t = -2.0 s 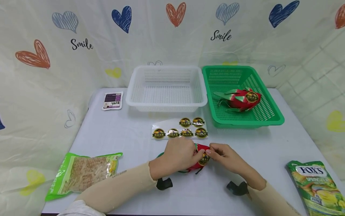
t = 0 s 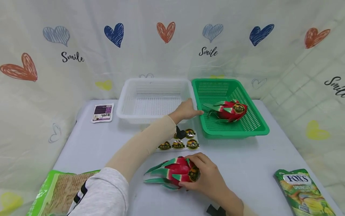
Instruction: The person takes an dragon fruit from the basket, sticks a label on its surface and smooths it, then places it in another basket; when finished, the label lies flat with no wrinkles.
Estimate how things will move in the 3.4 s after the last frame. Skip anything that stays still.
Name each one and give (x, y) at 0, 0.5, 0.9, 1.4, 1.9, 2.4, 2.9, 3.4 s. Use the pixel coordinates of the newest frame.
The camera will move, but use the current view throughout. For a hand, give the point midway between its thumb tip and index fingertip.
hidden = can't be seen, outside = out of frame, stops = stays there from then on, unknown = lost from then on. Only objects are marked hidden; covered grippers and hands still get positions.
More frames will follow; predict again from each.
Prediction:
red dragon fruit with green leaves: (180, 172) (207, 156) (227, 140) (237, 119) (238, 118) (233, 119) stops
right hand: (187, 172) (217, 154) (240, 140) (251, 117) (251, 115) (243, 114) (241, 117) (239, 118)

